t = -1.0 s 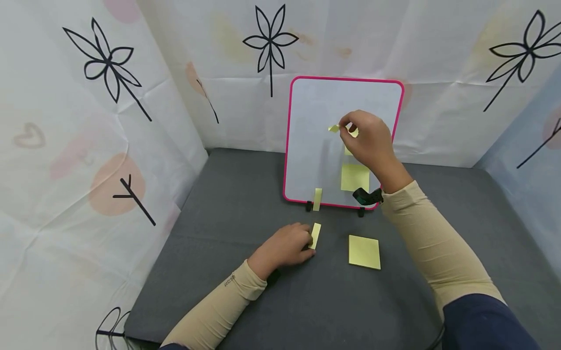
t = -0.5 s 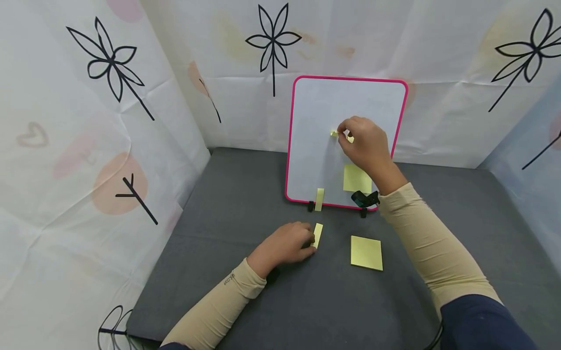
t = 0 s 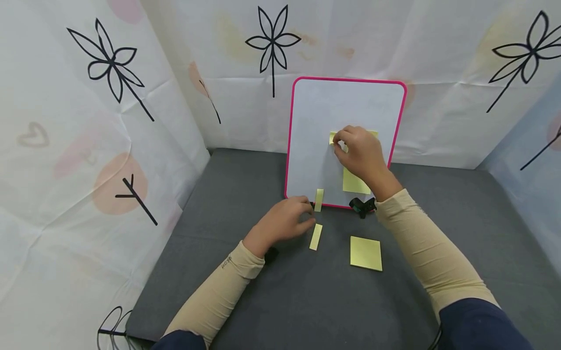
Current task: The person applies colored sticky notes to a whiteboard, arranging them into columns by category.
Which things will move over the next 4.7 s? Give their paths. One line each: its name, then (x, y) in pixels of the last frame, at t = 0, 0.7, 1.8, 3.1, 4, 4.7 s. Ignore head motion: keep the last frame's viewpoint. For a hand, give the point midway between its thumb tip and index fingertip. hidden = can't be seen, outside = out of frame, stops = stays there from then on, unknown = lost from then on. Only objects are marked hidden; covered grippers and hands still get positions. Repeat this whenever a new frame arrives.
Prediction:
left hand: (312, 221) (317, 157) (327, 143) (316, 193) (311, 239) (312, 243)
right hand: (335, 142) (333, 158) (342, 142) (333, 194) (317, 242) (319, 231)

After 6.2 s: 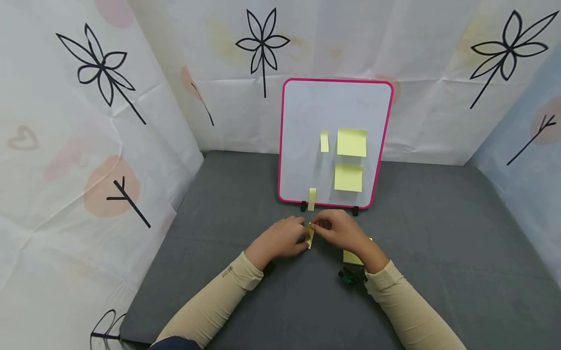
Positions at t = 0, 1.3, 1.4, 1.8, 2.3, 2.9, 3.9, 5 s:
narrow yellow sticky note: (310, 233) (314, 217) (314, 216) (317, 206) (320, 194) (322, 174) (326, 161) (326, 167)
left hand: (306, 246) (309, 247) (309, 247) (308, 247) (308, 248) (308, 247) (309, 244) (312, 226)
right hand: (311, 229) (318, 213) (319, 211) (321, 204) (325, 195) (326, 183) (330, 168) (326, 175)

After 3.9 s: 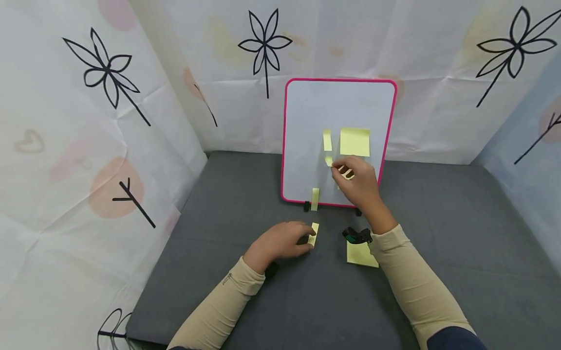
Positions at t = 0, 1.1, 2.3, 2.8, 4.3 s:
narrow yellow sticky note: (329, 161) (328, 168) (326, 169) (325, 173) (326, 175)
left hand: (312, 244) (315, 226) (311, 223) (313, 218) (319, 171)
right hand: (332, 168) (329, 175) (328, 176) (327, 182) (332, 176)

